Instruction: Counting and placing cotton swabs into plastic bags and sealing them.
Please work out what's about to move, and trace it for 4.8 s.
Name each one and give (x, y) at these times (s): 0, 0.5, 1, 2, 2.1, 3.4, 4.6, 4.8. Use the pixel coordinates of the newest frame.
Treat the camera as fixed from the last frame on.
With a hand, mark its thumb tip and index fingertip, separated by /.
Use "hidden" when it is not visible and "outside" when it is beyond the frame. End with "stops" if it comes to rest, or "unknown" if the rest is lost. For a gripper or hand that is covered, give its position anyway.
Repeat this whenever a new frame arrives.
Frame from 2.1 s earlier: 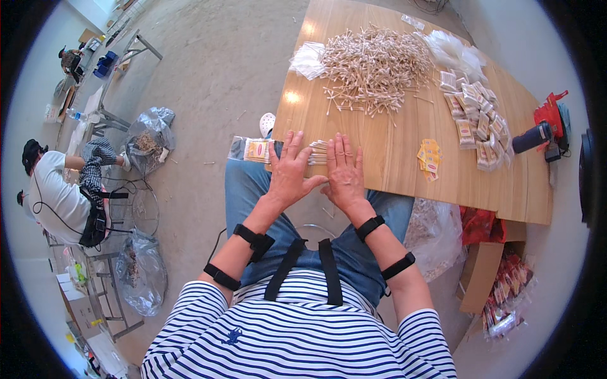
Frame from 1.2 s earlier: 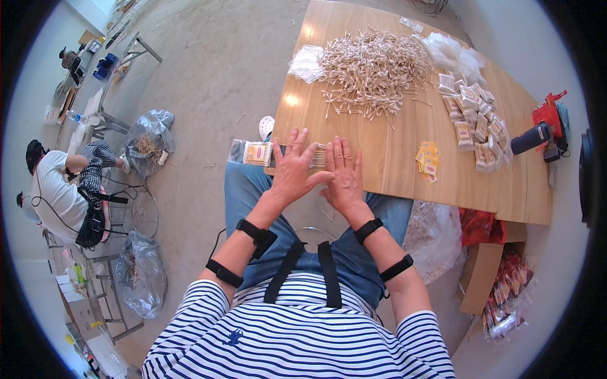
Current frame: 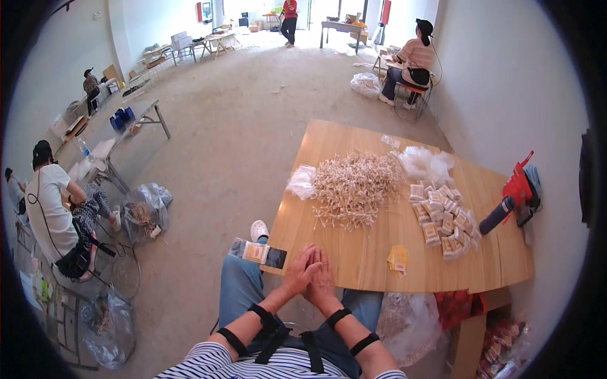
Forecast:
left hand: (317, 265)/(313, 247) (310, 251)/(310, 238) (296, 285)/(298, 249) (301, 288)/(305, 247) (300, 288)/(305, 247) (293, 280)/(300, 253) (299, 281)/(303, 251) (302, 285)/(304, 251)
right hand: (302, 281)/(311, 251) (302, 286)/(313, 249) (300, 285)/(312, 249) (312, 288)/(326, 250) (313, 287)/(327, 250) (317, 227)/(326, 200) (301, 291)/(310, 253) (301, 288)/(309, 252)

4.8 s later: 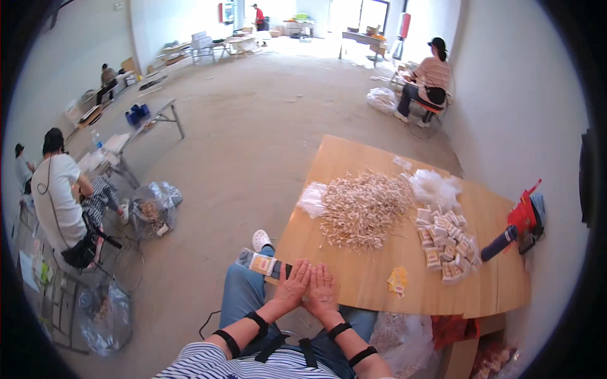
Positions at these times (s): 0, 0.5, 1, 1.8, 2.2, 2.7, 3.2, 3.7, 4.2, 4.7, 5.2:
small bunch of cotton swabs: hidden (307, 274) (308, 274) (306, 276) (307, 277) (283, 272) (276, 267) (283, 270) (280, 269) (279, 270) (275, 269)
left hand: (302, 298)/(308, 267) (296, 289)/(300, 265) (287, 284)/(282, 259) (251, 261)/(257, 268) (252, 255)/(257, 258) (258, 255)/(262, 258) (259, 254)/(260, 257) (261, 255)/(261, 257) (249, 253)/(253, 256) stops
right hand: (302, 301)/(313, 269) (303, 303)/(316, 269) (302, 303)/(316, 266) (301, 303)/(316, 268) (301, 303)/(316, 268) (275, 300)/(293, 264) (268, 286)/(283, 258) (272, 298)/(295, 262) (269, 296)/(292, 262) stops

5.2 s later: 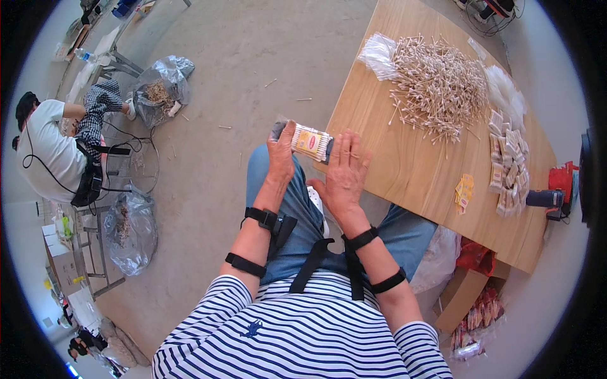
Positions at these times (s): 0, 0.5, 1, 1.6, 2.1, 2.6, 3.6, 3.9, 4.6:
left hand: (291, 122)/(292, 125) (291, 123)/(292, 126) (290, 123)/(292, 125) (298, 131)/(299, 130) (306, 132)/(306, 132) (306, 125)/(307, 124) (295, 130)/(300, 128) (302, 130)/(308, 125) (311, 144)/(309, 134)
right hand: (310, 185)/(342, 136) (307, 185)/(332, 138) (313, 183)/(330, 132) (312, 176)/(333, 132) (319, 163)/(332, 131) (320, 162)/(331, 132) (313, 164)/(321, 136) (319, 161)/(329, 133) (320, 170)/(333, 133)

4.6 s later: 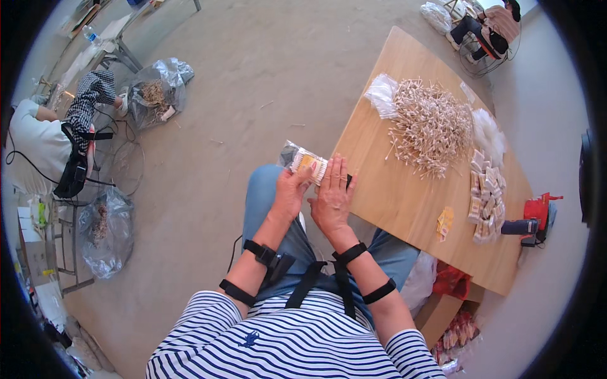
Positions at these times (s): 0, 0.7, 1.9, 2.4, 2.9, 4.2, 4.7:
clear plastic bag with yellow label: (308, 166) (305, 166) (288, 157) (274, 152) (266, 144) (393, 189) (396, 190)
left hand: (311, 170)/(308, 161) (307, 153)/(313, 150) (295, 146)/(301, 146) (281, 141)/(289, 141) (272, 129)/(283, 125) (402, 169)/(417, 171) (403, 173)/(423, 170)
right hand: (316, 195)/(333, 162) (315, 185)/(327, 159) (309, 183)/(315, 154) (295, 187)/(293, 150) (299, 183)/(290, 143) (412, 204)/(407, 210) (412, 197)/(406, 201)

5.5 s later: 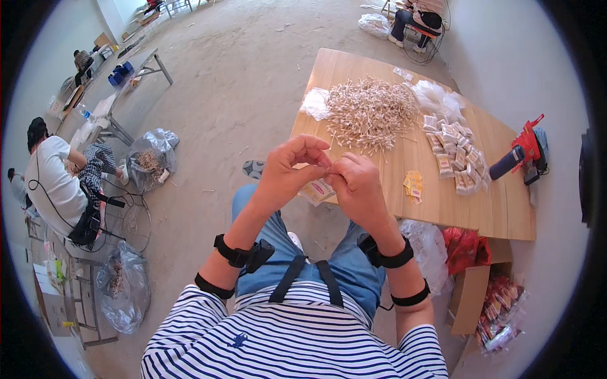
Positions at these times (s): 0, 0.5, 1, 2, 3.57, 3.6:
clear plastic bag with yellow label: (317, 189) (307, 190) (311, 201) (305, 188) (308, 195) (309, 194)
left hand: (324, 172)/(326, 148) (305, 169)/(300, 160) (311, 182)/(319, 167) (291, 170)/(285, 142) (307, 181)/(306, 157) (308, 182)/(307, 157)

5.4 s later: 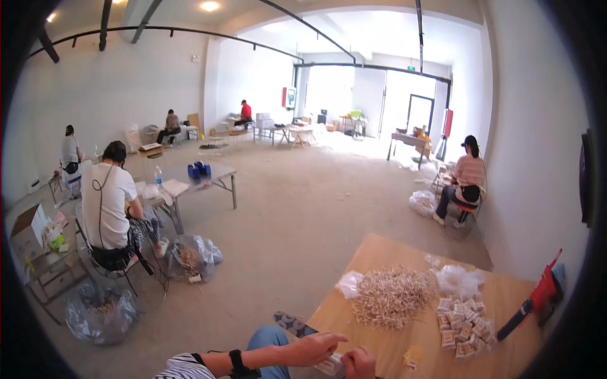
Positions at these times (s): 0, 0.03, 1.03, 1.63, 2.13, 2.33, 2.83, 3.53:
left hand: (333, 349)/(346, 339) (333, 347)/(345, 337) (332, 348)/(341, 326) (332, 350)/(342, 333) (322, 344)/(331, 332) (325, 344)/(335, 331) (322, 346)/(333, 334) (319, 349)/(326, 330)
right hand: (345, 358)/(347, 358) (346, 357)/(348, 358) (350, 356)/(354, 358) (335, 351)/(338, 352) (330, 346)/(331, 346) (328, 347)/(330, 349) (332, 352)/(333, 354) (344, 354)/(346, 357)

